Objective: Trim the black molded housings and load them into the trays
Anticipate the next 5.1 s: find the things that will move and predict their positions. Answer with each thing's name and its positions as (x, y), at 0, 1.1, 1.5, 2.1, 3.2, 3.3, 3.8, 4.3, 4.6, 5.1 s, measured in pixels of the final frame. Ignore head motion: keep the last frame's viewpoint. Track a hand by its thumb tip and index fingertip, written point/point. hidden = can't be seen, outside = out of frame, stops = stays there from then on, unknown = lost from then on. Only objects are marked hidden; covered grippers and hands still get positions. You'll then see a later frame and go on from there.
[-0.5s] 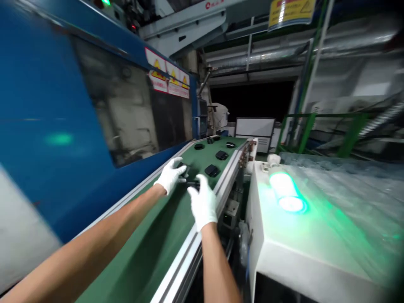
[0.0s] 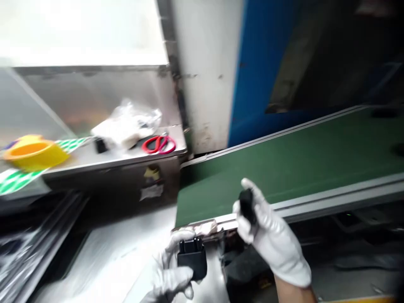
black molded housing: (192, 259) outside outside hidden hidden hidden outside hidden hidden hidden
black molded housing: (247, 208) outside outside outside hidden hidden outside outside stops
left hand: (196, 273)/(197, 238) outside outside outside unknown
right hand: (259, 204)/(248, 185) outside outside outside unknown

